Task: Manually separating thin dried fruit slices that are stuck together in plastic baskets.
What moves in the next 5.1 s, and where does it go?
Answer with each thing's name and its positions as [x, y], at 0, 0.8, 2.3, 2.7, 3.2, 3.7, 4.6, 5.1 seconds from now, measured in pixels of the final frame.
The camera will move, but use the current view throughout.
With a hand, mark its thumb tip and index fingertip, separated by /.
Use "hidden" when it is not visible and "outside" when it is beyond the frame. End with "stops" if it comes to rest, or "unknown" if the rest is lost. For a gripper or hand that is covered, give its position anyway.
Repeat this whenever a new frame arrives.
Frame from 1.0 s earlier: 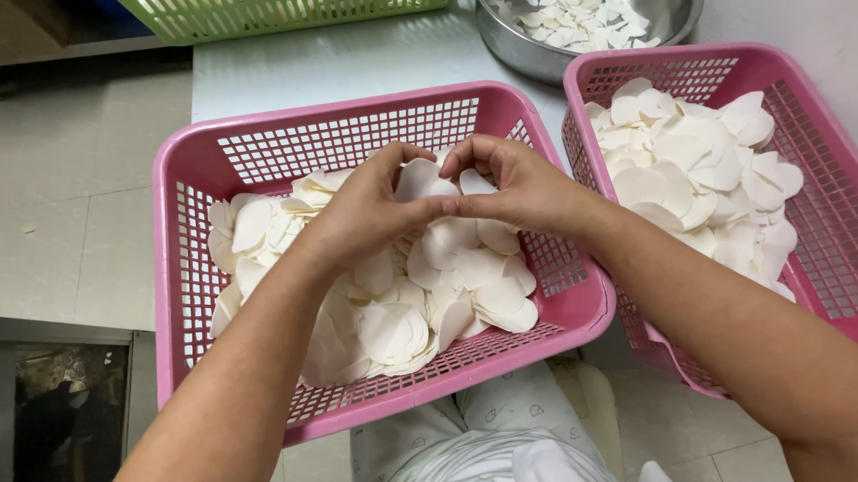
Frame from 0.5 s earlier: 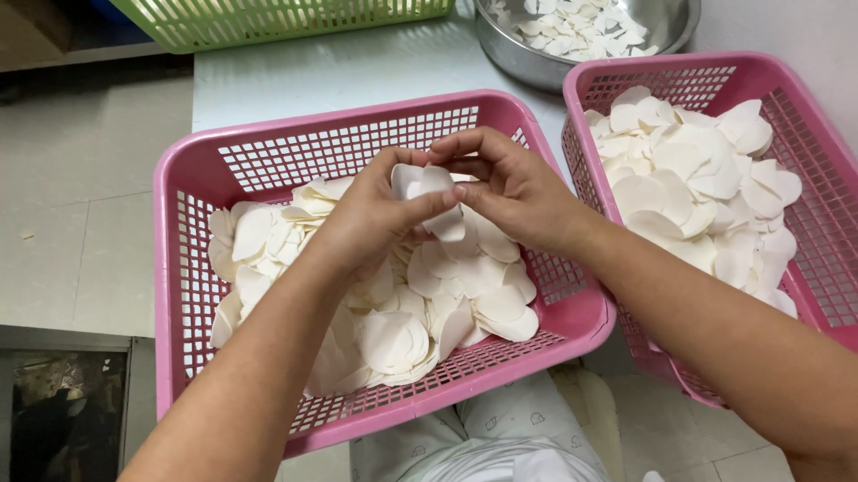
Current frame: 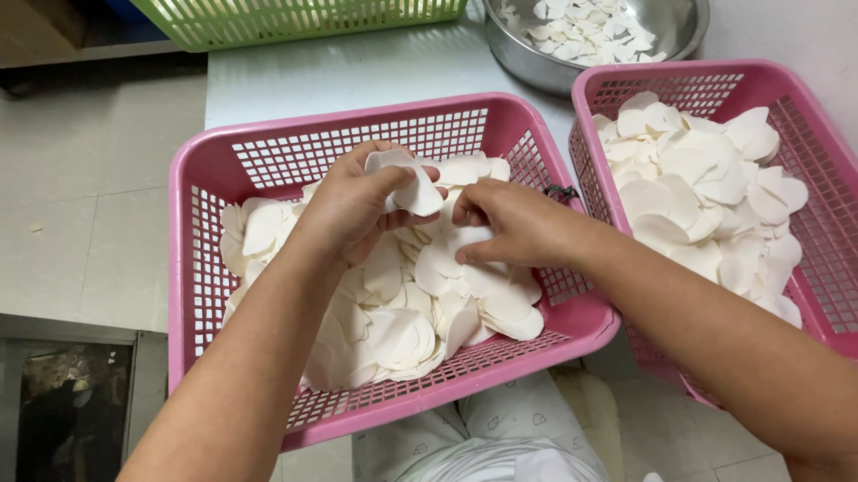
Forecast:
bunch of white dried fruit slices: [408, 182] [421, 194] [414, 181] [418, 182] [408, 174] [397, 168] [429, 179] [431, 184]
white dried fruit slice: [468, 242] [439, 182] hidden hidden hidden hidden hidden hidden
round cream dried fruit slice: hidden hidden hidden [474, 227] [462, 220] [461, 185] [454, 168] [454, 173]
left hand: [408, 174]/[409, 155] [439, 192]/[427, 163] [417, 176]/[414, 155] [402, 171]/[414, 152] [387, 174]/[406, 147] [390, 151]/[393, 139] [420, 177]/[421, 144] [418, 166]/[425, 159]
right hand: [466, 264]/[466, 225] [463, 195]/[449, 154] [475, 255]/[462, 207] [475, 245]/[467, 211] [467, 215]/[469, 201] [477, 170]/[481, 158] [464, 185]/[470, 153] [466, 180]/[458, 142]

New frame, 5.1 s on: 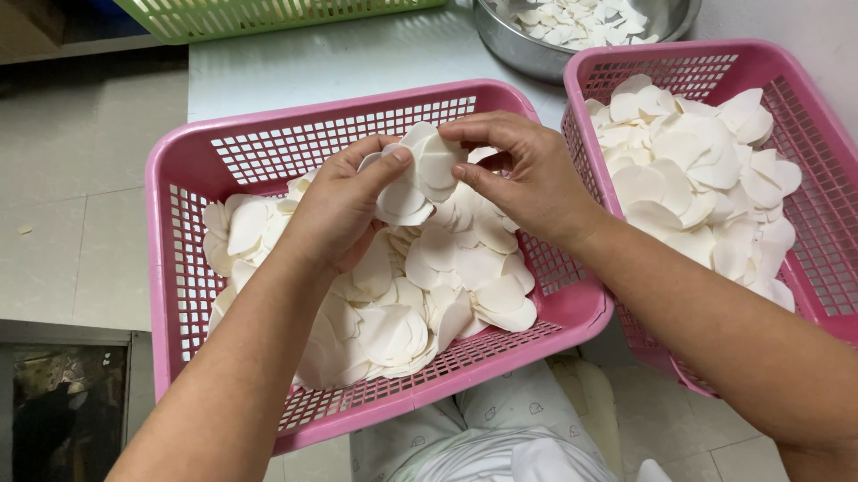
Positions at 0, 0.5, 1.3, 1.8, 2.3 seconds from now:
bunch of white dried fruit slices: [416, 174] [413, 175] [415, 176] [424, 183] [434, 177]
left hand: [402, 156]/[410, 148] [398, 186]/[407, 146] [415, 172]/[408, 145] [428, 167]/[424, 153] [395, 126]/[418, 128]
right hand: [452, 168]/[442, 130] [458, 163]/[453, 136] [475, 151]/[462, 125] [436, 181]/[430, 146] [447, 163]/[437, 156]

